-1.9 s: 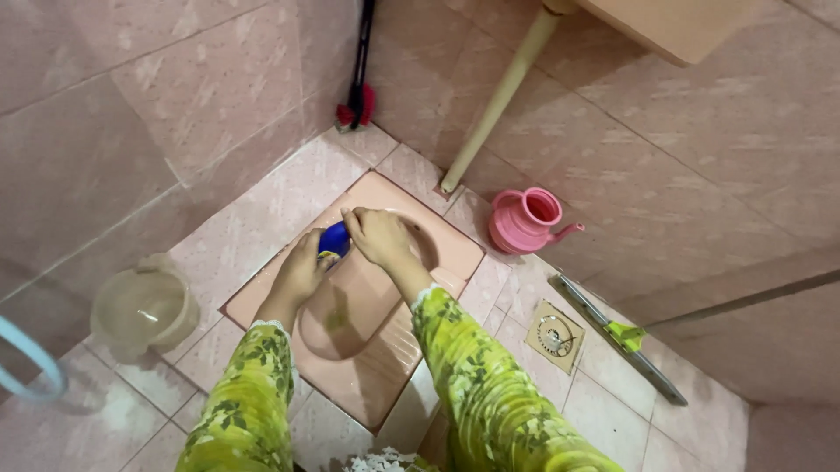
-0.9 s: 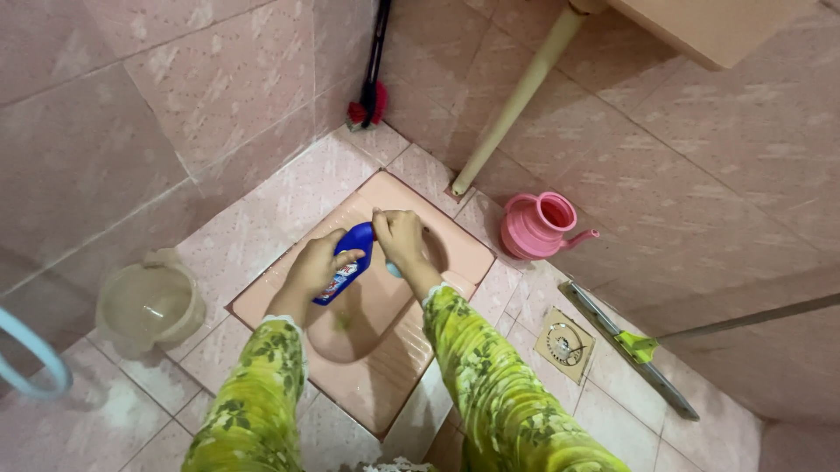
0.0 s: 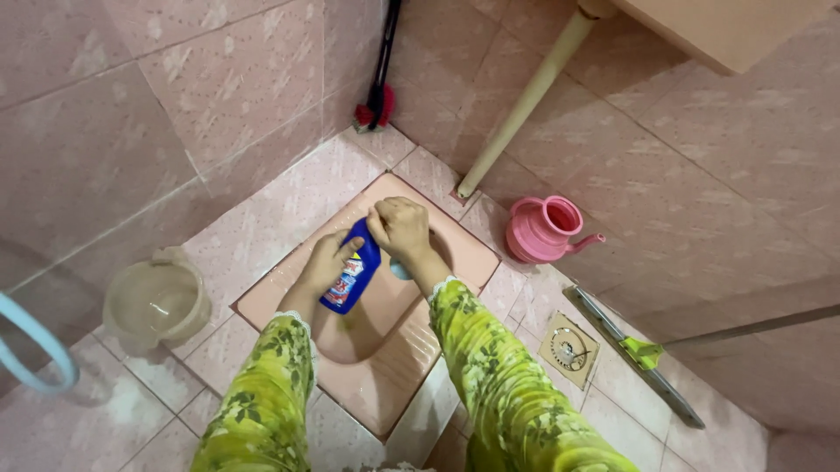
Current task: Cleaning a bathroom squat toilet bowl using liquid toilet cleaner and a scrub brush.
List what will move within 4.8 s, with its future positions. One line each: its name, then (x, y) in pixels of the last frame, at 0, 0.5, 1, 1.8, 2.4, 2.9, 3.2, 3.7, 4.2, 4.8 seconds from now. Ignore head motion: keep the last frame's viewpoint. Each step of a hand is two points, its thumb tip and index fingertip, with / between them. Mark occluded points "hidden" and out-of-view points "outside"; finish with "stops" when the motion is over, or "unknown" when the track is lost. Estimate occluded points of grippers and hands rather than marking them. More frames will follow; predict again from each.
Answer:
blue toilet cleaner bottle: (350, 267) (346, 262) (348, 259) (376, 248) (455, 254) (504, 255) (510, 261) (513, 261) (485, 257) (423, 265)
red bottle cap: hidden (381, 213) (379, 215) (414, 212) (487, 241) (512, 276) (510, 288) (509, 290) (505, 302) (500, 317)
left hand: (363, 240)/(363, 247) (360, 238)/(350, 233) (360, 238)/(349, 235) (387, 239)/(376, 231) (469, 244)/(454, 234) (516, 259)/(503, 244) (518, 269)/(507, 245) (516, 270)/(511, 242) (499, 261)/(483, 248) (406, 257)/(408, 253)
right hand: (371, 209)/(382, 220) (367, 216)/(369, 206) (374, 228)/(368, 207) (403, 221)/(408, 202) (472, 243)/(481, 226) (503, 281)/(511, 268) (504, 290)/(509, 282) (502, 292)/(506, 286) (487, 275)/(506, 253) (417, 275)/(435, 255)

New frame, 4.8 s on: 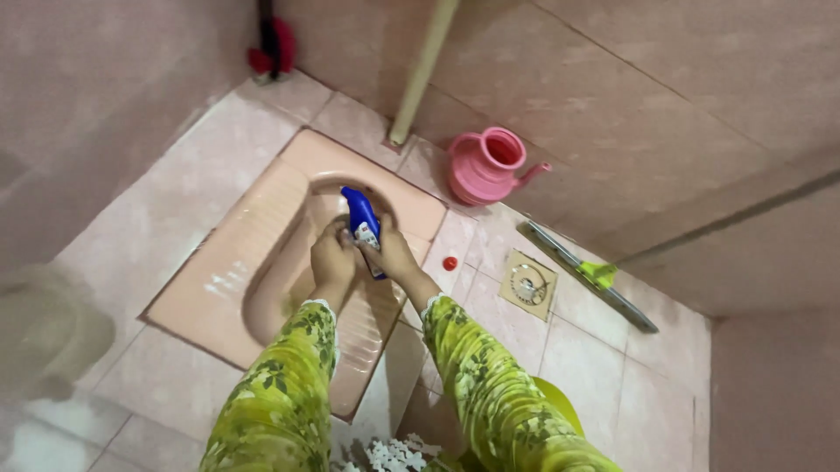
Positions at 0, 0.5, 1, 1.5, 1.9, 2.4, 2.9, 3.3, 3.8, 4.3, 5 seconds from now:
blue toilet cleaner bottle: (366, 232) (295, 229) (290, 226) (293, 206) (359, 168) (453, 168) (481, 235) (421, 281) (300, 298) (334, 231) (352, 202)
left hand: (344, 227)/(346, 222) (269, 275)/(262, 265) (228, 269)/(226, 246) (224, 278)/(218, 253) (281, 254)/(254, 226) (357, 237)/(348, 209) (350, 262)/(351, 245) (314, 275)/(320, 259) (227, 289)/(240, 271) (229, 295)/(240, 276) (278, 285)/(287, 267)
right hand: (360, 243)/(377, 219) (300, 232)/(299, 224) (282, 227)/(278, 226) (283, 205)/(280, 204) (349, 161)/(346, 161) (441, 171)/(445, 164) (482, 237)/(476, 234) (423, 284)/(414, 281) (297, 302)/(297, 300) (325, 232)/(325, 233) (341, 203)/(342, 203)

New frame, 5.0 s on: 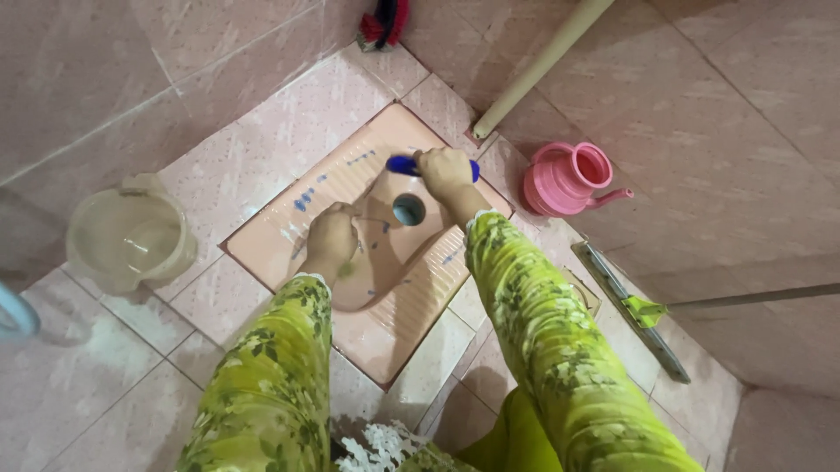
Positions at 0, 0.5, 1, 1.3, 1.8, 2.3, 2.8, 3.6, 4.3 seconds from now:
blue toilet cleaner bottle: (434, 168) (498, 173) (457, 238) (396, 244) (420, 261) (426, 295) (338, 250) (378, 289) (429, 246)
left hand: (347, 227)/(359, 213) (346, 234)/(359, 222) (343, 233)/(353, 222) (315, 217)/(322, 200) (329, 222)/(337, 210) (342, 222)/(353, 212) (269, 215)/(279, 191) (294, 221)/(309, 200) (407, 254)/(405, 228)
right hand: (424, 166)/(424, 166) (485, 168)/(487, 170) (457, 238)/(445, 236) (403, 246)/(392, 242) (425, 264)/(414, 262) (430, 294)/(426, 297) (340, 253)/(326, 248) (385, 288)/(380, 287) (424, 247)/(428, 236)

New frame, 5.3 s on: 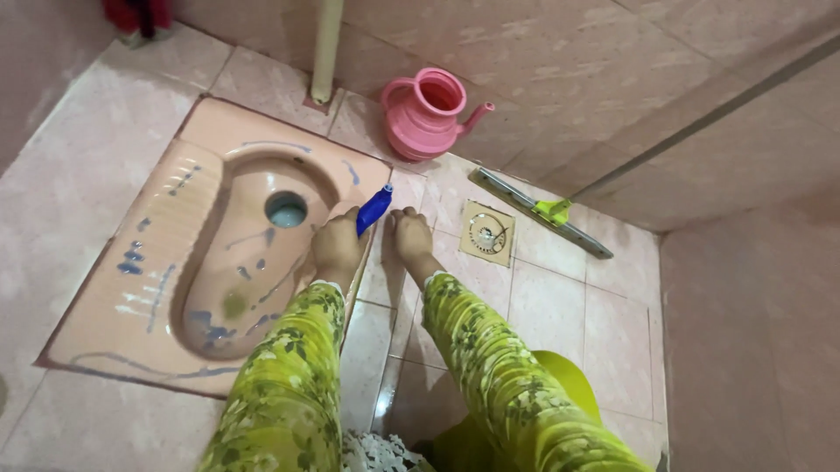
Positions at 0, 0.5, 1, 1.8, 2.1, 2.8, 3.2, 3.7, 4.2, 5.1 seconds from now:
blue toilet cleaner bottle: (362, 219) (358, 217) (337, 213) (326, 212) (326, 210) (318, 210) (312, 213) (348, 206) (400, 202) (410, 197)
red bottle cap: (396, 210) (400, 207) (390, 191) (379, 201) (379, 199) (370, 203) (363, 208) (367, 171) (411, 178) (434, 177)
left hand: (368, 230)/(358, 211) (358, 222)/(361, 210) (347, 206)/(351, 198) (339, 209)/(346, 197) (336, 208)/(345, 193) (340, 215)/(339, 196) (325, 214)/(334, 198) (349, 211)/(342, 181) (395, 207)/(387, 185) (401, 207)/(399, 190)
right hand: (390, 219)/(392, 215) (405, 203)/(405, 199) (391, 190)/(393, 181) (377, 208)/(382, 178) (372, 207)/(382, 177) (368, 211)/(369, 192) (360, 214)/(368, 198) (357, 226)/(362, 198) (406, 213)/(417, 198) (405, 213)/(434, 202)

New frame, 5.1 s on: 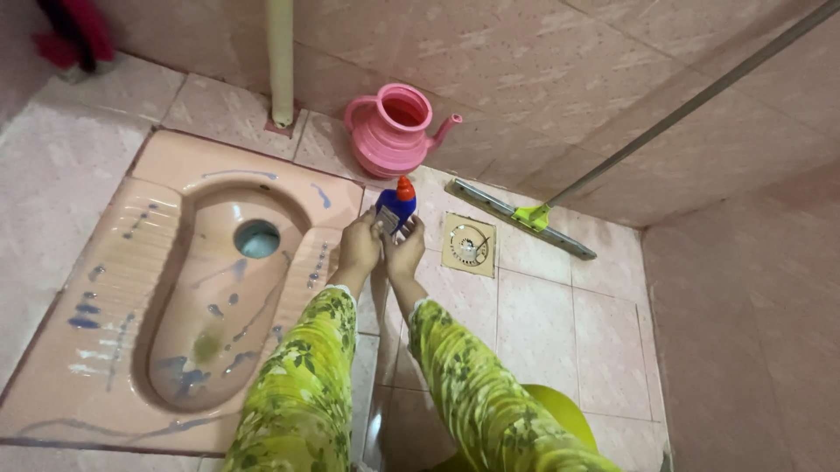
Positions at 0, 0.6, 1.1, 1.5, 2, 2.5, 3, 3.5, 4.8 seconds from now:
blue toilet cleaner bottle: (392, 212) (21, 123) stops
red bottle cap: (406, 189) outside stops
black toilet brush with red bristles: (68, 29) (68, 29) (68, 29) (68, 29) (68, 29) (68, 29) outside outside outside
left hand: (378, 222)/(375, 206) (192, 203)/(190, 179) (57, 122)/(45, 87) outside outside outside outside outside outside
right hand: (384, 229)/(413, 215) (191, 219)/(186, 193) (51, 132)/(32, 96) outside outside outside outside outside outside

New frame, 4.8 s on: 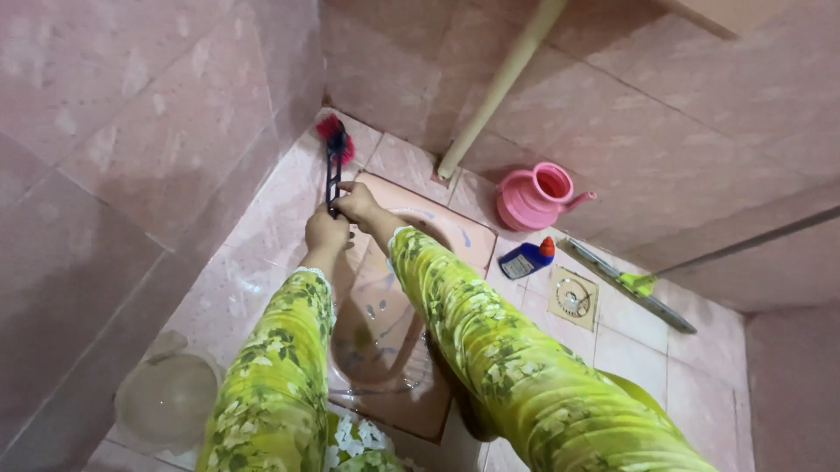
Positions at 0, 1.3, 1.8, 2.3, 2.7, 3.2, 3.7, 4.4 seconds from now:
black toilet brush with red bristles: (335, 160) (402, 214) (374, 255) (388, 261) (392, 265) (414, 240) (400, 249) (396, 262)
left hand: (344, 211)/(335, 207) (407, 275)/(397, 268) (382, 279)/(378, 265) (393, 282)/(392, 276) (397, 288)/(386, 287) (384, 295)/(378, 291) (385, 293)/(378, 286) (383, 293)/(383, 281)
right hand: (332, 204)/(334, 185) (414, 259)/(427, 234) (404, 297)/(389, 253) (403, 291)/(398, 258) (419, 287)/(399, 262) (437, 262)/(413, 244) (435, 263)/(410, 244) (438, 271)/(411, 255)

